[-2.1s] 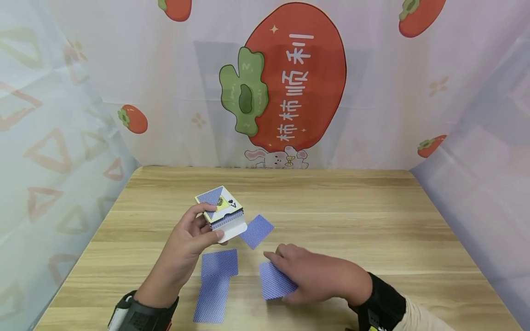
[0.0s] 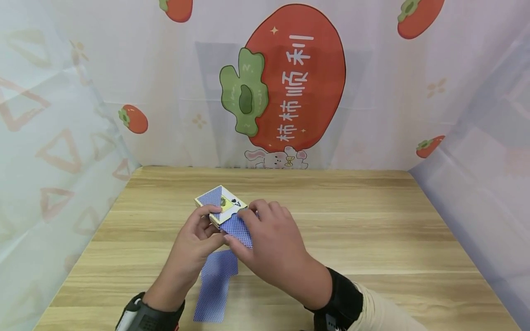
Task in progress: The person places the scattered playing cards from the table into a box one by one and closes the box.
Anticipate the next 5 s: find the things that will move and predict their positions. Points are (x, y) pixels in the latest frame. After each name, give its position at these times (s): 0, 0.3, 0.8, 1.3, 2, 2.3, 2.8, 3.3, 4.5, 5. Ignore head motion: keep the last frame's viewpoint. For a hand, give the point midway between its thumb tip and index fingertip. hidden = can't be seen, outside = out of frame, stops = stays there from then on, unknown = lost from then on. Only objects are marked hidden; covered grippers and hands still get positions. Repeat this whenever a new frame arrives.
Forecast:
blue-backed playing card: (256, 232) (256, 232) (256, 232) (256, 232) (257, 234) (262, 232) (282, 225) (306, 234) (284, 296) (273, 248)
right hand: (228, 230) (222, 234) (242, 210) (256, 224) (248, 235) (252, 235) (273, 228) (301, 236) (272, 296) (261, 251)

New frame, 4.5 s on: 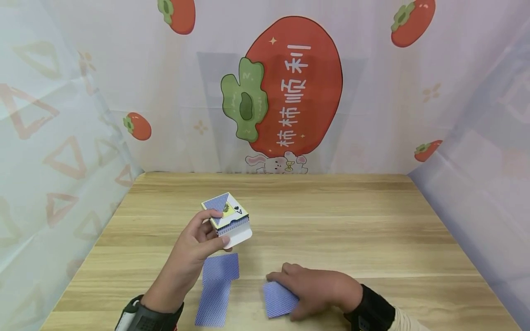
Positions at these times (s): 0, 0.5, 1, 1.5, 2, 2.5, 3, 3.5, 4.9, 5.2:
blue-backed playing card: (284, 298) (273, 250) (260, 235) (250, 231) (245, 232) (234, 229) hidden hidden hidden hidden
blue-backed playing card: (221, 268) (221, 268) (221, 268) (221, 268) (221, 268) (221, 268) (221, 268) (219, 267) (298, 252) (282, 249)
right hand: (273, 299) (261, 253) (250, 243) (245, 238) (236, 234) (232, 238) (244, 226) (214, 282) (290, 243) (268, 246)

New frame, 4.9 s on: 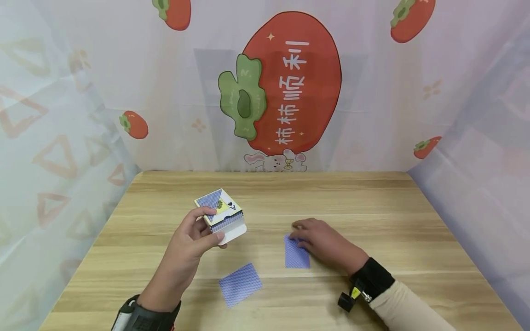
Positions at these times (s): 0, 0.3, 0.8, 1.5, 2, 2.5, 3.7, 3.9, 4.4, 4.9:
blue-backed playing card: (297, 251) (281, 248) (288, 249) (298, 245) (284, 265) (281, 262) (252, 234) (245, 235) (238, 236) (237, 232)
right hand: (289, 242) (268, 245) (277, 244) (296, 246) (276, 266) (270, 263) (241, 239) (236, 238) (228, 241) (230, 244)

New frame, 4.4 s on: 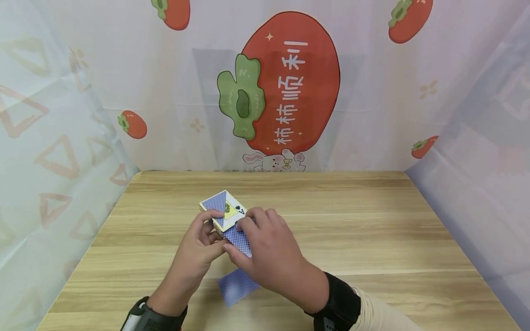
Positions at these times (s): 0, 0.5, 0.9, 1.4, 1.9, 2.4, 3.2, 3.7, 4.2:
blue-backed playing card: (238, 286) (238, 286) (238, 286) (238, 286) (238, 286) (239, 285) (257, 307) (268, 298) (274, 300)
right hand: (227, 240) (229, 243) (230, 239) (238, 227) (246, 234) (232, 271) (251, 307) (265, 298) (272, 298)

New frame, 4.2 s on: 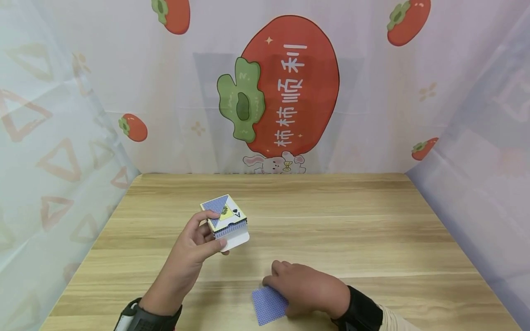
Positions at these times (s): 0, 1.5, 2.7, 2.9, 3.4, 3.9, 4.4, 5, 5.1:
playing card box: (224, 216) (226, 216) (229, 215) (226, 215) (226, 214) (230, 217) (244, 219) (254, 248) (253, 248)
blue-backed playing card: (274, 303) (268, 265) (248, 239) (247, 236) (235, 233) hidden hidden hidden hidden
left hand: (218, 229) (220, 231) (224, 232) (223, 230) (224, 231) (228, 234) (237, 239) (242, 236) (241, 236)
right hand: (272, 300) (263, 273) (243, 244) (241, 241) (228, 245) (240, 227) (249, 225) (249, 227) (251, 223)

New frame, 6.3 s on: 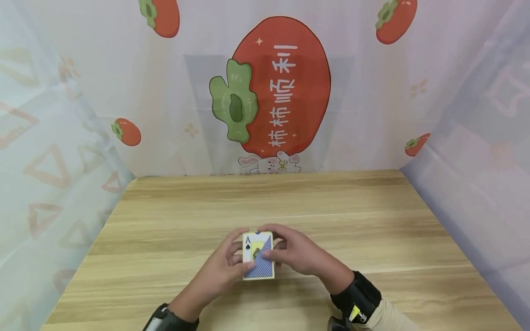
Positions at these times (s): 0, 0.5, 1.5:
playing card box: (258, 255) (267, 267) (285, 220)
left hand: (247, 247) (258, 269) (278, 225)
right hand: (254, 246) (266, 269) (287, 227)

